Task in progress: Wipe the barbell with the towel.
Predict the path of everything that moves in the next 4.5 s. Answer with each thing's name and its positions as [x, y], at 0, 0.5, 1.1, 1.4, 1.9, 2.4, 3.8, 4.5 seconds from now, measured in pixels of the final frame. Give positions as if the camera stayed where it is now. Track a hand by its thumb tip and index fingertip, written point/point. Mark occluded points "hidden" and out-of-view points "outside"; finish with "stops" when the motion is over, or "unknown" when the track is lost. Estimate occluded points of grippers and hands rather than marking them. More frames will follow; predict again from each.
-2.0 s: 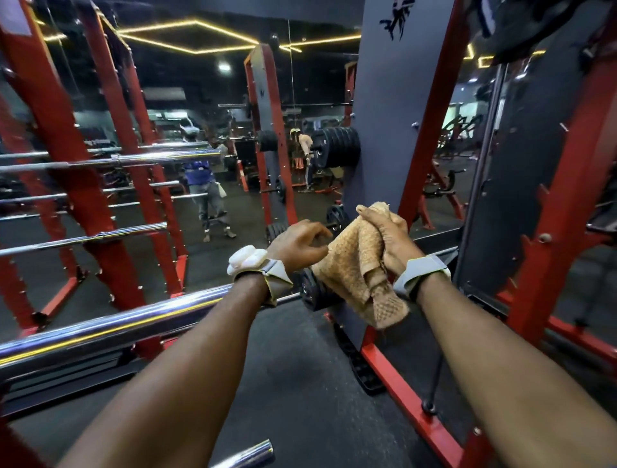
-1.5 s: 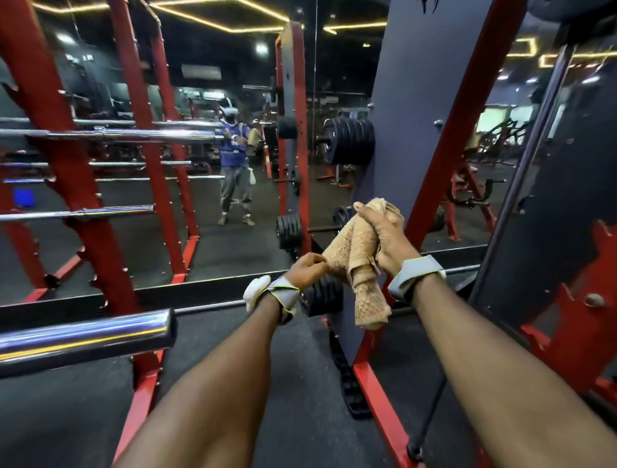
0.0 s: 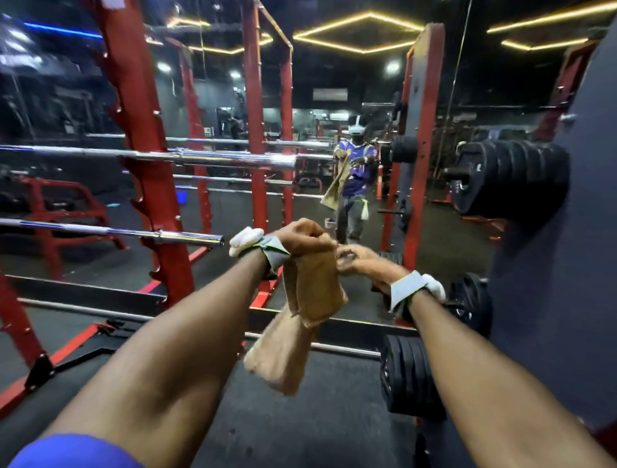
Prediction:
tan towel: [304, 304] [304, 282] [316, 251] [317, 243] [319, 232] [306, 224] [280, 159] [277, 178]
left hand: [334, 246]/[320, 253] [316, 228]/[303, 227] [302, 216]/[303, 222] [304, 253]/[306, 252] [308, 199]/[306, 205] [292, 194]/[297, 199] [265, 132]/[269, 126] [275, 148]/[267, 153]
right hand: [339, 276]/[333, 260] [321, 276]/[316, 275] [323, 201]/[322, 207] [327, 197]/[328, 202] [337, 190]/[339, 185] [321, 194]/[321, 190] [303, 133]/[302, 126] [285, 140]/[288, 142]

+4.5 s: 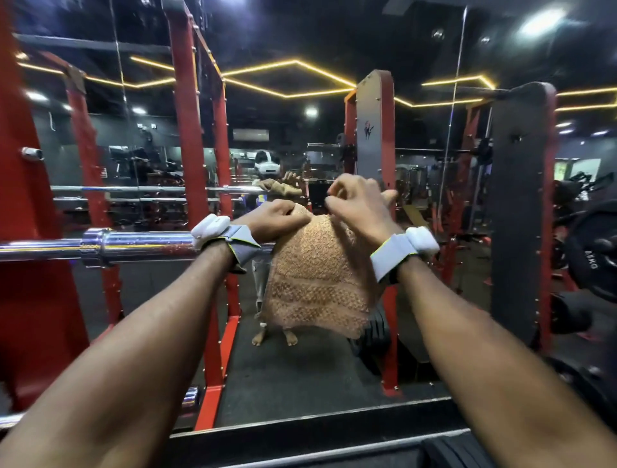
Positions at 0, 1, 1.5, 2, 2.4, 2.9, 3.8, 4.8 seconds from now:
tan towel: [320, 272] [330, 278] [325, 277] [319, 284] [320, 290] [322, 279] [315, 276] [302, 277]
left hand: [310, 218]/[297, 227] [304, 217]/[275, 241] [296, 216]/[280, 226] [289, 218]/[284, 218] [281, 217]/[277, 209] [291, 215]/[266, 236] [272, 218]/[251, 231] [267, 216]/[254, 228]
right hand: [332, 203]/[333, 205] [307, 210]/[314, 230] [303, 214]/[311, 231] [292, 252]/[301, 214] [293, 280]/[292, 219] [294, 245]/[300, 228] [284, 212]/[297, 232] [272, 212]/[287, 232]

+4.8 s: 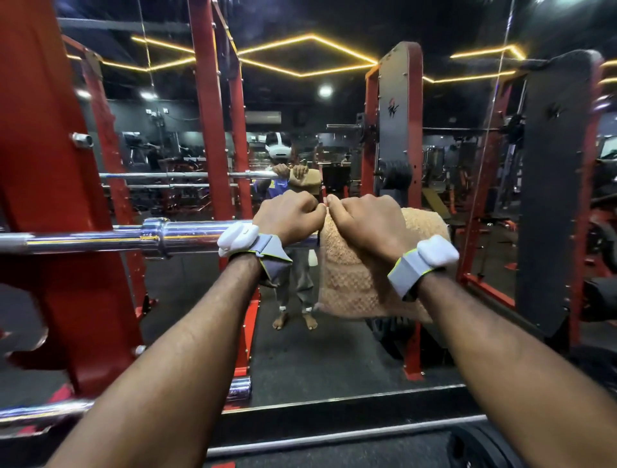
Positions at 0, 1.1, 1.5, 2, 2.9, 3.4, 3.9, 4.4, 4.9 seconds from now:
tan towel: [362, 268] [374, 262] [374, 268] [376, 269] [370, 270] [354, 269] [344, 270] [345, 267] [330, 260]
left hand: [323, 203]/[307, 216] [326, 204]/[302, 219] [326, 204]/[303, 221] [326, 202]/[308, 216] [276, 204]/[254, 218] [278, 204]/[254, 218] [279, 204]/[256, 219] [278, 199]/[260, 221] [262, 195]/[249, 218]
right hand: [331, 199]/[342, 220] [334, 211]/[347, 226] [337, 209]/[347, 226] [337, 212]/[345, 226] [324, 210]/[333, 229] [303, 212]/[312, 227] [296, 206]/[306, 220] [292, 198]/[300, 210] [290, 200]/[306, 215]

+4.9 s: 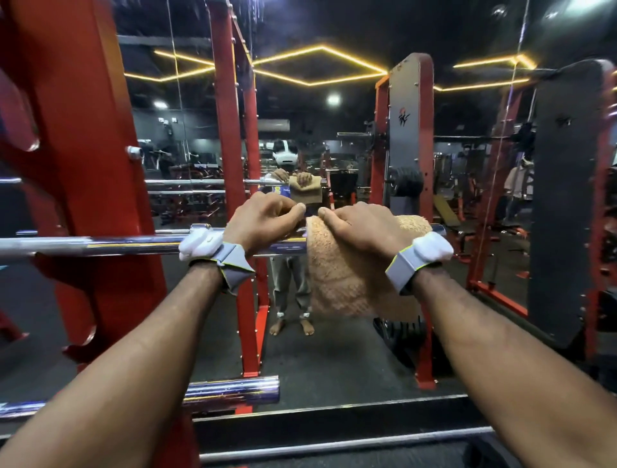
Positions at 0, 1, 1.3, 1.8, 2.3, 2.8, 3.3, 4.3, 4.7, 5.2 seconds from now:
tan towel: [359, 265] [328, 279] [314, 275] [316, 272] [311, 274] [304, 274] [254, 275] [261, 277] [259, 281] [269, 245]
left hand: [299, 204]/[285, 225] [268, 192]/[263, 212] [266, 195]/[266, 210] [264, 192]/[272, 203] [227, 185]/[236, 197] [201, 210]/[180, 231] [201, 209]/[191, 234] [196, 206]/[189, 232] stops
right hand: [322, 208]/[334, 222] [291, 212]/[299, 228] [285, 232]/[299, 229] [278, 217]/[287, 228] [272, 207]/[289, 223] [269, 213]/[278, 224] [221, 219]/[237, 235] [221, 212]/[240, 232] [210, 259]/[227, 215] [234, 266]/[229, 218]

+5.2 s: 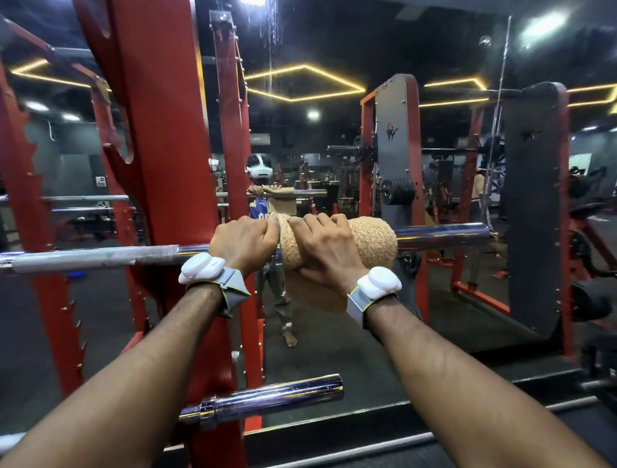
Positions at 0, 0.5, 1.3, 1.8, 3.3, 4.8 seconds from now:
tan towel: [339, 246] [364, 264] [335, 284] [337, 259] [321, 267] [267, 291]
left hand: [276, 213]/[262, 233] [276, 210]/[259, 241] [274, 211]/[259, 235] [275, 211]/[258, 237] [270, 202]/[260, 230] [149, 213]/[154, 227]
right hand: [305, 267]/[301, 222] [337, 263]/[339, 226] [286, 260]/[290, 234] [291, 268]/[288, 218] [270, 247]/[285, 227] [242, 267]/[247, 235]

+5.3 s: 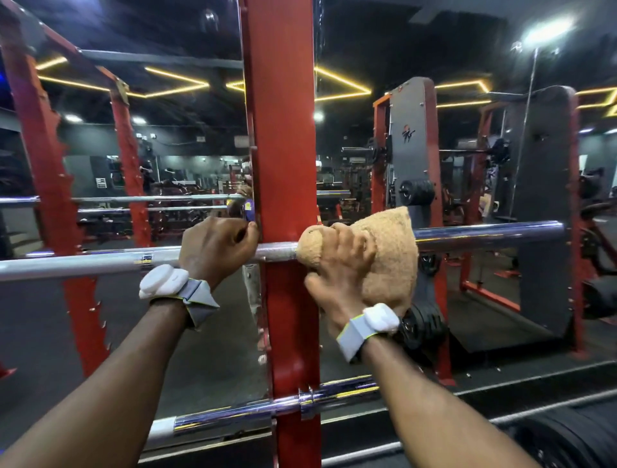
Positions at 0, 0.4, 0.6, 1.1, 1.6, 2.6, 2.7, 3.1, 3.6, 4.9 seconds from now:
tan towel: [376, 256] [372, 259] [327, 280] [352, 287] [359, 289] [359, 286] [358, 289] [350, 275] [328, 283] [343, 273]
right hand: [314, 282]/[322, 237] [309, 287]/[317, 238] [294, 292]/[287, 237] [320, 283]/[315, 235] [324, 273]/[328, 235] [318, 272]/[327, 250] [318, 278]/[330, 262] [313, 261]/[327, 245] [280, 271]/[276, 235] [339, 262]/[323, 235]

